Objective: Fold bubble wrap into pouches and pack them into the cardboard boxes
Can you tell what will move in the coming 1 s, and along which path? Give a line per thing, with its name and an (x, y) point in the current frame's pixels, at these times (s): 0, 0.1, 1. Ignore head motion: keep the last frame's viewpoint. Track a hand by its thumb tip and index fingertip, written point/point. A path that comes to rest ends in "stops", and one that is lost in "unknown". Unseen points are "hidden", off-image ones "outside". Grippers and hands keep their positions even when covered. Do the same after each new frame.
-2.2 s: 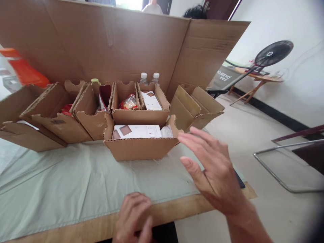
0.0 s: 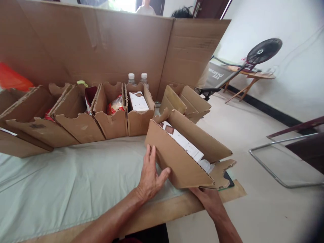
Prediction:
cardboard box with white carton: (186, 153) (188, 150) (169, 114)
left hand: (167, 167)/(154, 146) (171, 171)/(158, 148) (164, 172)/(159, 154)
right hand: (187, 181)/(188, 173) (185, 178)/(185, 171) (174, 140)/(173, 141)

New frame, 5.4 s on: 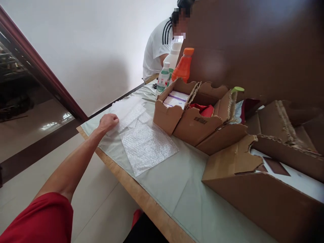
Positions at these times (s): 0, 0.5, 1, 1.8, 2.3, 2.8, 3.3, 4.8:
cardboard box with white carton: (268, 192) (268, 192) (268, 192) (277, 192) (292, 198) stops
bubble wrap sheet: (127, 113) (189, 212) outside outside outside outside outside outside
left hand: (119, 119)/(118, 121) (163, 240)/outside unknown

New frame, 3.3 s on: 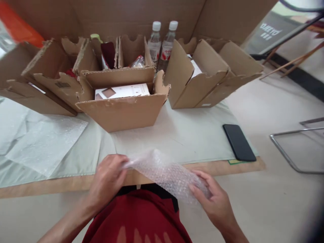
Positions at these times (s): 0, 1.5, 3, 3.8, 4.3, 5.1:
bubble wrap sheet: (165, 175) (183, 148) (175, 146) (174, 170) (175, 78) (154, 87)
left hand: (124, 162)/(130, 161) (182, 184)/(186, 171) (165, 148)/(165, 140) (168, 176)/(175, 169) (131, 157)/(132, 148) (133, 160)/(137, 155)
right hand: (190, 181)/(191, 174) (197, 178)/(187, 173) (182, 157)/(179, 149) (177, 173)/(174, 163) (186, 79)/(184, 67) (160, 87)/(160, 91)

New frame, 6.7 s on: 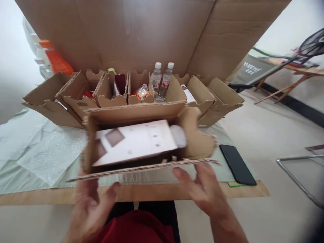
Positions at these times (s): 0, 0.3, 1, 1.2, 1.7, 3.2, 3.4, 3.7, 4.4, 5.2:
cardboard box with white carton: (144, 143) (165, 129) (186, 134) (186, 133) (169, 104) (164, 93) stops
cardboard box with red cracker packet: (140, 88) (140, 88) (140, 88) (140, 88) (140, 88) (163, 138) (176, 148) (167, 135) (132, 130) (131, 128)
bubble wrap sheet: (178, 136) (187, 130) (191, 150) (189, 148) hidden hidden hidden hidden hidden hidden
left hand: (121, 172)/(105, 145) (139, 145)/(126, 125) (169, 154)/(162, 136) (166, 152)/(160, 134) (160, 147)/(154, 137) (119, 168)/(112, 152) (142, 159)/(131, 139) (139, 157)/(129, 139) (85, 169)/(87, 160) (110, 140)/(106, 127)
right hand: (176, 160)/(174, 146) (180, 146)/(182, 140) (189, 160)/(193, 160) (188, 159)/(191, 159) (170, 125)/(175, 130) (199, 160)/(199, 157) (197, 191)/(200, 175) (175, 156)/(177, 150) (84, 137)/(86, 136) (151, 163)/(155, 165)

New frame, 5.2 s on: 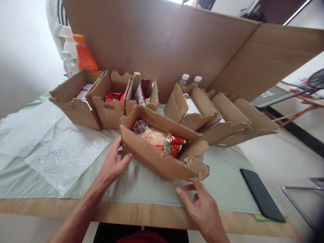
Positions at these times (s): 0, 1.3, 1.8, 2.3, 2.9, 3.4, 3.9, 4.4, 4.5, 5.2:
cardboard box with red cracker packet: (161, 144) (171, 132) stops
bubble wrap sheet: (68, 155) (69, 151) (147, 192) (159, 190) (161, 194) (155, 190) (159, 197) (158, 202) (158, 202) (157, 194)
left hand: (132, 153)/(127, 136) (73, 188)/(73, 176) (120, 219)/(130, 206) (132, 214)/(138, 214) (136, 196)/(131, 206) (132, 187)/(125, 181) (138, 193)/(131, 182) (147, 169)/(146, 161) (148, 178)/(151, 167) (148, 226)/(155, 218)
right hand: (175, 185)/(178, 187) (99, 141)/(98, 140) (170, 214)/(171, 219) outside/(181, 219) (189, 204)/(190, 188) (180, 191)/(181, 178) (184, 194)/(184, 187) (173, 234)/(173, 202) (172, 235)/(169, 207) outside/(181, 207)

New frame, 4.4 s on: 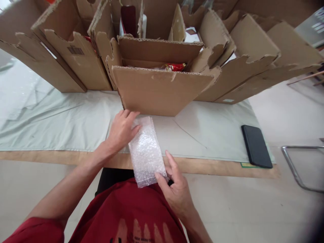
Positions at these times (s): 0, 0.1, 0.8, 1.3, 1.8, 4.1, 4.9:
bubble wrap sheet: (147, 151) (148, 152) (147, 146) (147, 143) (147, 142) hidden (174, 98)
left hand: (136, 124)/(137, 117) (136, 131)/(140, 123) (135, 167)/(142, 162) (135, 153)/(136, 148) (137, 149)/(140, 140) (139, 90)/(149, 89) (142, 90)/(149, 89)
right hand: (159, 173)/(163, 152) (158, 174)/(159, 155) (164, 183)/(167, 154) (156, 154)/(154, 144) (151, 161)/(144, 158) unknown

